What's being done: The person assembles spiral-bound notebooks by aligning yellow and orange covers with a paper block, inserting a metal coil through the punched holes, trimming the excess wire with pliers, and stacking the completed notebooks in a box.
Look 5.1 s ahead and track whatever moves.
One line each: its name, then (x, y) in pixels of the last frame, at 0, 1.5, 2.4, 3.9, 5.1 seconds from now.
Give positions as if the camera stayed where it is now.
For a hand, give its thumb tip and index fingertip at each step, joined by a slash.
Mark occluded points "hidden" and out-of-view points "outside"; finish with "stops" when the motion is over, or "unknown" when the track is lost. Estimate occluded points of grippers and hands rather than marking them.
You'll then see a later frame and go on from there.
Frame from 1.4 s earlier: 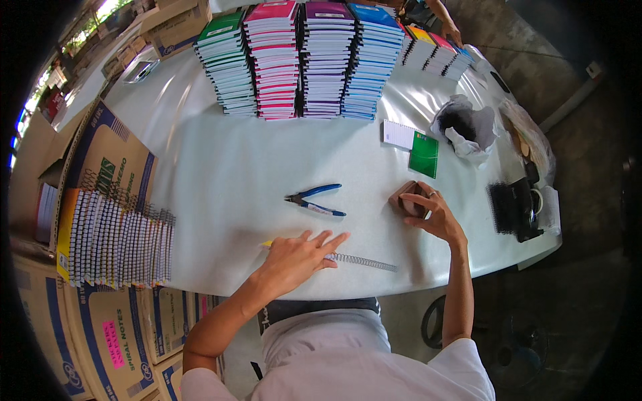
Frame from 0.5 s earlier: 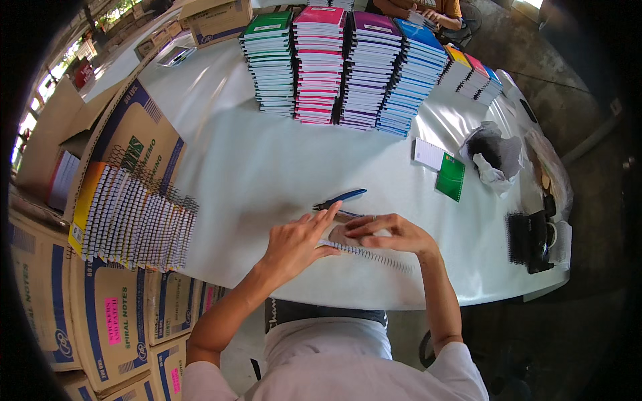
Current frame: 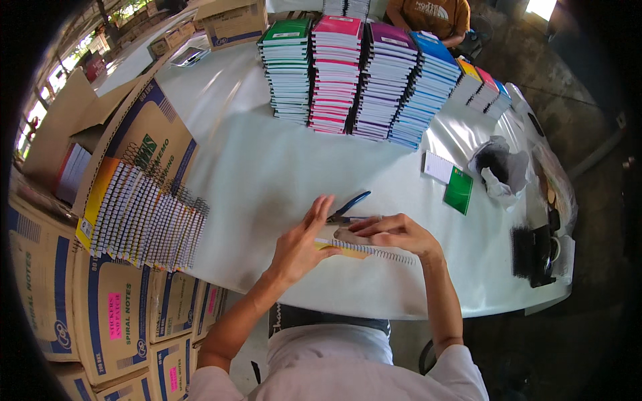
single yellow spiral notebook: (333, 246) (299, 211) (290, 215) (252, 183) (86, 199)
blue-handled pliers: (348, 210) (345, 210) (308, 232) (340, 202) hidden
small brown pad: (356, 236) (426, 221) stops
left hand: (340, 254)/(328, 195) (293, 226)/(282, 194) (292, 225)/(288, 200) (264, 203)/(249, 166) (71, 211)/(90, 183)
right hand: (374, 246)/(360, 238) (358, 224)/(350, 204) (310, 249)/(303, 224) (334, 199)/(329, 196) (129, 200)/(96, 204)

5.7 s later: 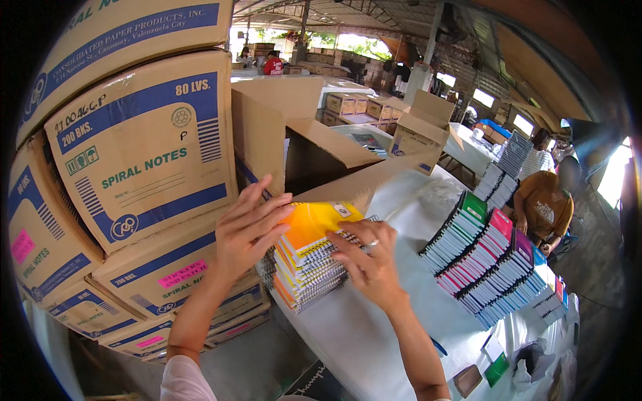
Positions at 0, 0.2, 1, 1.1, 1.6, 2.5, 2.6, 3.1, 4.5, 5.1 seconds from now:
single yellow spiral notebook: (314, 223) (302, 228) (302, 228) (302, 228) (302, 228) (302, 228) (302, 228) (302, 228) (449, 260) (499, 283)
stack of yellow spiral notebooks: (313, 263) (313, 263) (313, 263) (313, 263) (310, 261) (299, 260) (295, 255) (293, 256) (413, 286) (442, 297)
left hand: (284, 233)/(288, 209) (279, 243)/(273, 214) (278, 251)/(244, 192) (264, 265)/(229, 210) (317, 294)/(272, 264) (280, 308)/(268, 295) (274, 303)/(266, 295) (261, 284)/(271, 287) (366, 292)/(366, 304) (351, 321)/(357, 303)
right hand: (339, 254)/(338, 234) (389, 221)/(394, 206) (367, 231)/(375, 216) (399, 237)/(401, 225) (362, 255)/(355, 249) (347, 246)/(329, 256) (341, 244)/(322, 254) (337, 247)/(321, 258) (426, 311)/(406, 313) (438, 340)/(437, 334)

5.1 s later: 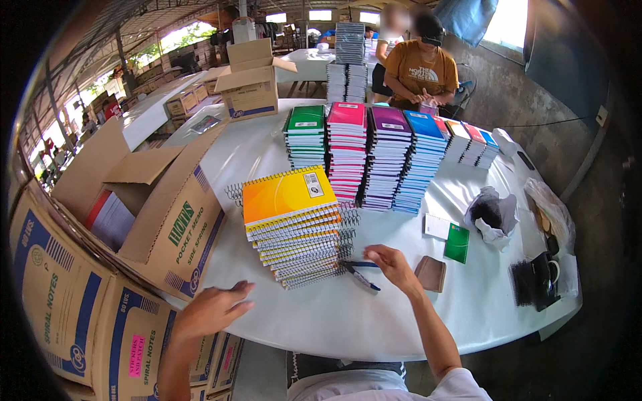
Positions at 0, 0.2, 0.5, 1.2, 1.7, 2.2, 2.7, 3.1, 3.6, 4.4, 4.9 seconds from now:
stack of yellow spiral notebooks: (298, 233) (298, 233) (298, 233) (303, 232) (304, 247) stops
blue-handled pliers: (360, 273) (363, 270) (395, 278) (431, 303) (431, 303) (391, 296) (402, 313) (432, 344) (519, 396) (452, 363) (455, 326)
left hand: (251, 305)/(251, 284) (287, 204)/(289, 163) (323, 167)/(309, 150) (326, 153)/(311, 184) (335, 178)/(333, 151) (335, 240)/(357, 204) (346, 216)/(354, 189) (382, 218)/(396, 185) (408, 282)/(434, 260) (340, 221)/(388, 207) (345, 219)/(392, 203)
right hand: (365, 260)/(364, 253) (373, 296)/(377, 272) (400, 293)/(408, 267) (281, 275)/(277, 242) (363, 270)/(378, 243) (387, 298)/(392, 287) (376, 307)/(386, 295) (369, 269)/(350, 275) (388, 299)/(378, 283) (365, 252)/(319, 269) (361, 232)/(308, 262)

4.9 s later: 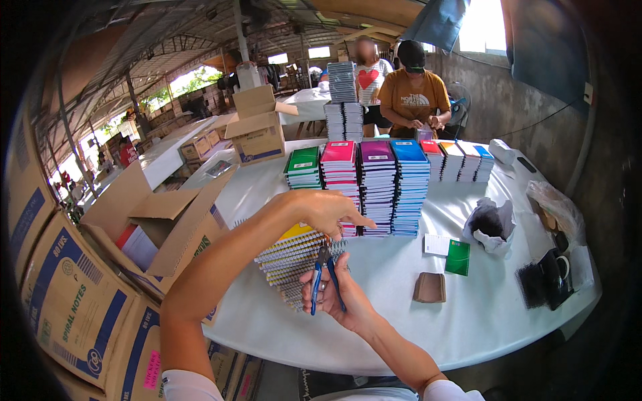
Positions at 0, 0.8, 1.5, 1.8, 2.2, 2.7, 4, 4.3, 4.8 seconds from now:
blue-handled pliers: (324, 273) (320, 274) (315, 275) (320, 269) (317, 276) (318, 274) (323, 265) (330, 268) (342, 268)
left hand: (334, 244)/(375, 226) (334, 244)/(376, 231) (332, 246)/(376, 237) (333, 247)/(376, 239) (332, 247)/(374, 243) (334, 245)/(367, 246) (332, 256)/(363, 256) (331, 260)/(363, 260) (332, 253)/(349, 263)
right hand: (346, 252)/(303, 281) (343, 256)/(301, 286) (345, 260)/(302, 287) (349, 258)/(316, 288) (347, 264)/(305, 291) (348, 262)/(308, 291) (346, 263)/(314, 292) (346, 271)/(313, 298) (345, 270)/(317, 299)

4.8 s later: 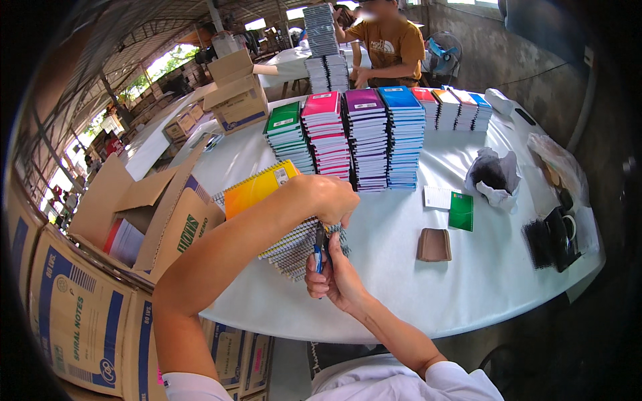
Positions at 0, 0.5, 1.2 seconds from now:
left hand: (325, 215)/(344, 225) (327, 218)/(337, 220) (323, 223)/(326, 224)

